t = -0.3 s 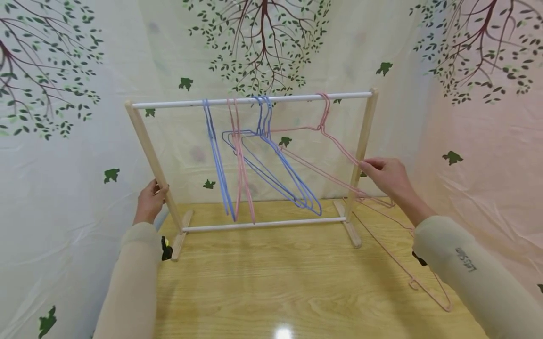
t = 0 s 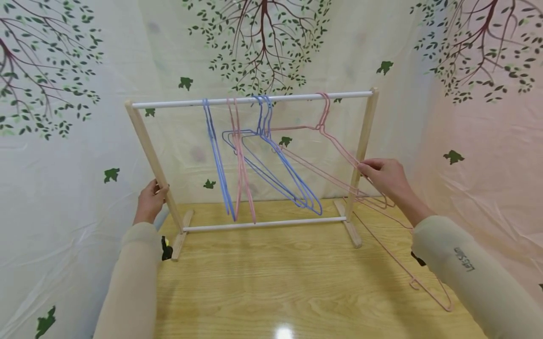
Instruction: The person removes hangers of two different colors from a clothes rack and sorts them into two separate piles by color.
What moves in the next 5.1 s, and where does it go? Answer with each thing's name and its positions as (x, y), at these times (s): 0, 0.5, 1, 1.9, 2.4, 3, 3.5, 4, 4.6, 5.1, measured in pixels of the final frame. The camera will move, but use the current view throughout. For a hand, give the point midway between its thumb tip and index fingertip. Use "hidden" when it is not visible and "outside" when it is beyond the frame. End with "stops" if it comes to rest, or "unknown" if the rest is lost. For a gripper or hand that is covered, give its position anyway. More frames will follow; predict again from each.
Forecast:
pink wire hanger: (333, 155) (335, 155) (345, 153) (369, 149) (383, 158) (398, 168) (414, 174) (453, 169) (464, 170) (424, 201)
right hand: (358, 165) (363, 163) (377, 162) (401, 172) (415, 190) (433, 205) (450, 213) (486, 213) (496, 211) (457, 230)

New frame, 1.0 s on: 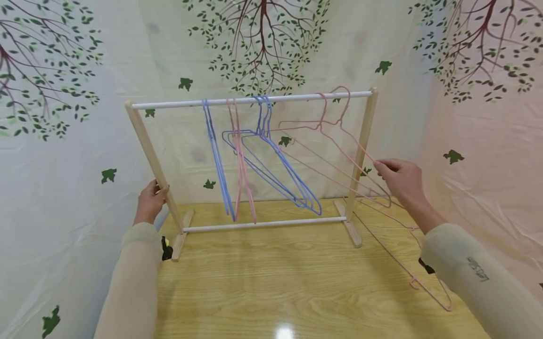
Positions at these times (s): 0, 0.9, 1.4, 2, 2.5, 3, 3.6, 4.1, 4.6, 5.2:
pink wire hanger: (344, 153) (367, 149) (381, 158) (396, 167) (412, 173) (450, 168) (462, 169) (423, 201) (399, 226) (403, 235)
right hand: (376, 162) (399, 171) (414, 189) (431, 204) (448, 213) (484, 213) (495, 211) (456, 230) (425, 249) (436, 248)

